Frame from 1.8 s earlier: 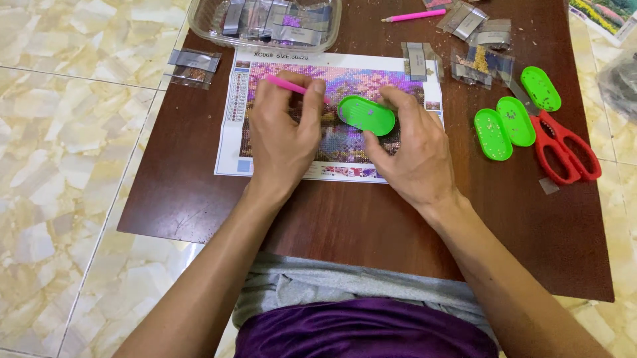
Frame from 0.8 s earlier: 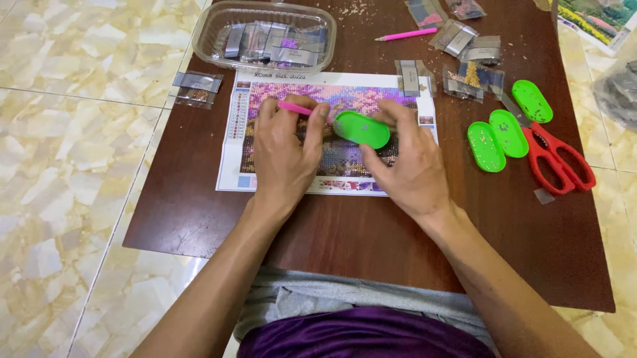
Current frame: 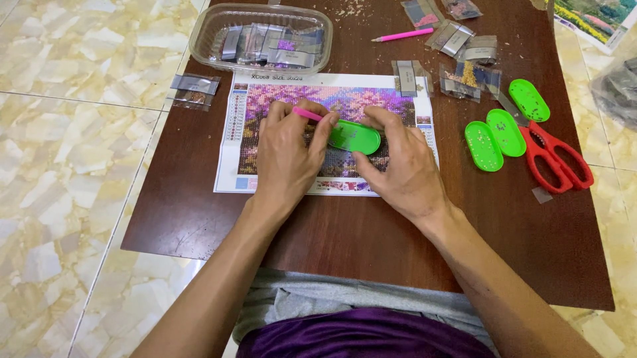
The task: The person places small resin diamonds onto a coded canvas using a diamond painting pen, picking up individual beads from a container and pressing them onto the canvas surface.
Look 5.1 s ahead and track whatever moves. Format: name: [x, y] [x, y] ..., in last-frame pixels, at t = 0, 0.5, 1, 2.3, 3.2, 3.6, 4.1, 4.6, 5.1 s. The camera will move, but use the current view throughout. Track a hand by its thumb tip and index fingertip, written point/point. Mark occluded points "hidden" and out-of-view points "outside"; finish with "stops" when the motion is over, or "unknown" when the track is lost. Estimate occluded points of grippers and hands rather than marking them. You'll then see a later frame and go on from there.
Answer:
pink diamond painting pen: [316, 117] [309, 115] [315, 133] [322, 134] [304, 129] [318, 135] [320, 135] [316, 134] [313, 131]
green oval bead tray: [353, 137] [353, 136] [360, 131] [362, 130] [355, 135] [350, 139] [347, 144] [348, 144] [363, 127]
left hand: [332, 115]/[327, 119] [331, 112]/[327, 117] [336, 132]/[331, 141] [341, 137]/[333, 142] [326, 127]/[322, 133] [338, 132]/[332, 136] [342, 133]/[336, 133] [335, 129]/[332, 133] [334, 130]/[331, 139]
right hand: [358, 155]/[366, 108] [357, 155]/[365, 109] [364, 149]/[376, 101] [364, 147]/[376, 101] [359, 154]/[369, 106] [356, 156]/[362, 108] [352, 161]/[358, 112] [351, 161]/[357, 111] [365, 146]/[383, 99]

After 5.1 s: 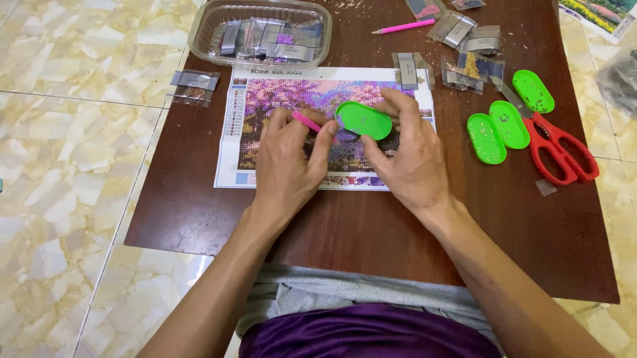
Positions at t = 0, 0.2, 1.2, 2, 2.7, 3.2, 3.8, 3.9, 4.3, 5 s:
pink diamond painting pen: [313, 125] [315, 125] [321, 124] [298, 119] [313, 122] [312, 121] [265, 112] [267, 109] [270, 107] [280, 108]
green oval bead tray: [363, 120] [364, 120] [361, 122] [366, 121] [365, 122] [366, 122] [379, 113] [380, 111] [381, 109] [371, 121]
left hand: [333, 124]/[330, 133] [336, 125]/[330, 134] [339, 128]/[333, 133] [315, 117]/[316, 126] [327, 121]/[324, 131] [327, 117]/[325, 127] [275, 102]/[283, 113] [276, 103]/[285, 117] [279, 100]/[290, 111] [295, 99]/[300, 106]
right hand: [366, 140]/[383, 92] [366, 140]/[384, 93] [366, 141]/[379, 93] [368, 141]/[380, 96] [367, 141]/[381, 96] [369, 139]/[384, 93] [377, 133]/[397, 90] [379, 131]/[401, 87] [382, 126]/[401, 78] [371, 140]/[384, 96]

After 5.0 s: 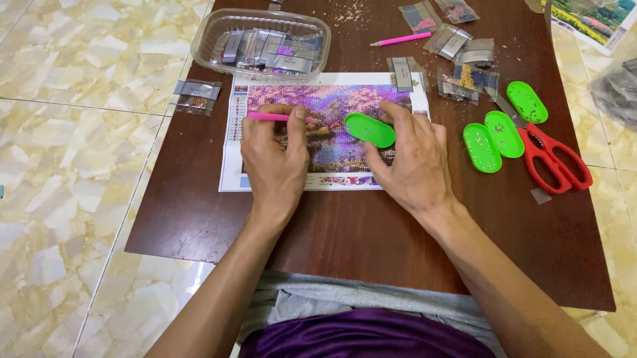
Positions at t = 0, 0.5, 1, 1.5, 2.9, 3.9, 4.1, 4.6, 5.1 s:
pink diamond painting pen: [282, 118] [263, 117] [243, 122] [279, 121] [284, 114] [282, 113] [289, 115] [309, 124] [309, 124]
green oval bead tray: [370, 130] [372, 128] [384, 121] [383, 123] [381, 125] [372, 130] [371, 131] [363, 137] [371, 131]
left hand: [296, 110]/[301, 116] [280, 108]/[281, 113] [256, 110]/[255, 103] [272, 113]/[269, 85] [301, 110]/[297, 111] [298, 110]/[297, 111] [300, 113]/[303, 113] [325, 124]/[324, 128] [324, 134]/[322, 133]
right hand: [370, 149]/[382, 107] [372, 144]/[384, 105] [381, 139]/[399, 98] [380, 138]/[398, 98] [378, 140]/[392, 103] [367, 143]/[385, 108] [367, 145]/[381, 109] [360, 152]/[371, 112] [368, 145]/[381, 106]

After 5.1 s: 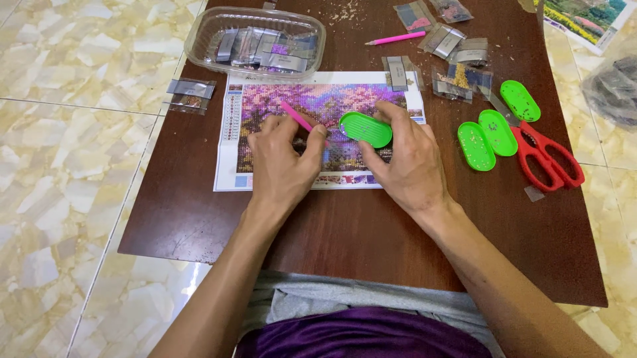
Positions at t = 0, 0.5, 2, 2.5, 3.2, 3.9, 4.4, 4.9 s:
pink diamond painting pen: [304, 122] [308, 123] [280, 114] [312, 126] [303, 122] stops
green oval bead tray: [366, 129] [365, 129] [361, 131] [354, 139] [356, 135] [356, 136] [356, 136] [363, 130]
left hand: [319, 132]/[317, 131] [324, 132]/[323, 133] [289, 113]/[295, 115] [329, 129]/[326, 129] [320, 124]/[318, 124] [322, 124]/[321, 127] [318, 120]/[320, 124] [319, 125]/[320, 131]
right hand: [363, 144]/[376, 104] [362, 146]/[375, 106] [359, 147]/[369, 111] [353, 155]/[361, 114] [357, 150]/[367, 109] [357, 153]/[365, 109] [356, 152]/[366, 109] [361, 145]/[374, 103]

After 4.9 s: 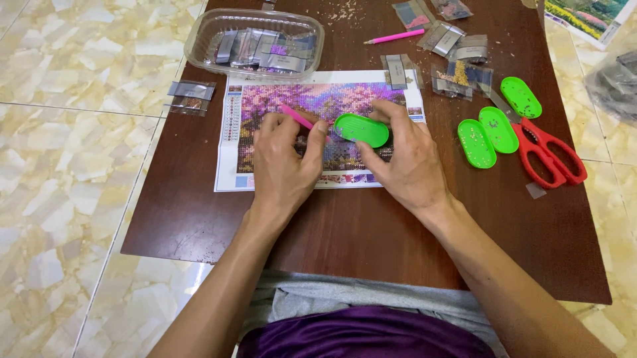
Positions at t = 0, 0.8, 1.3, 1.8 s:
left hand: [317, 125]/[318, 130] [327, 132]/[326, 134] [323, 127]/[323, 133] [332, 133]/[326, 134]

